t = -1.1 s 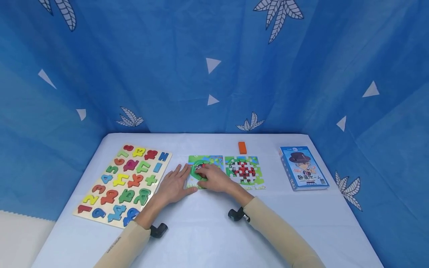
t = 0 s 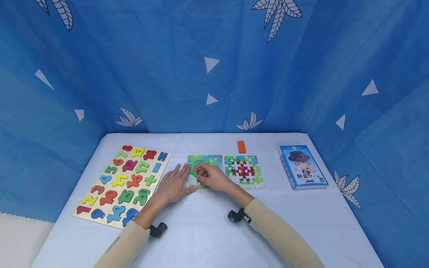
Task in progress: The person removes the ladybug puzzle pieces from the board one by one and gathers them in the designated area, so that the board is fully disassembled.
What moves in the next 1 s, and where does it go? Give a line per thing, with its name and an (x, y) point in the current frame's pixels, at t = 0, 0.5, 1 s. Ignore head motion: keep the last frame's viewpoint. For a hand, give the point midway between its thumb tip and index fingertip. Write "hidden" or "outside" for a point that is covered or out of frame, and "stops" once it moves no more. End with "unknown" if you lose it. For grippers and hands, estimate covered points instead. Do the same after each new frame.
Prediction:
green grass jigsaw puzzle piece: (192, 179) (217, 178) (230, 182)
right hand: (195, 176) (219, 174) (231, 177)

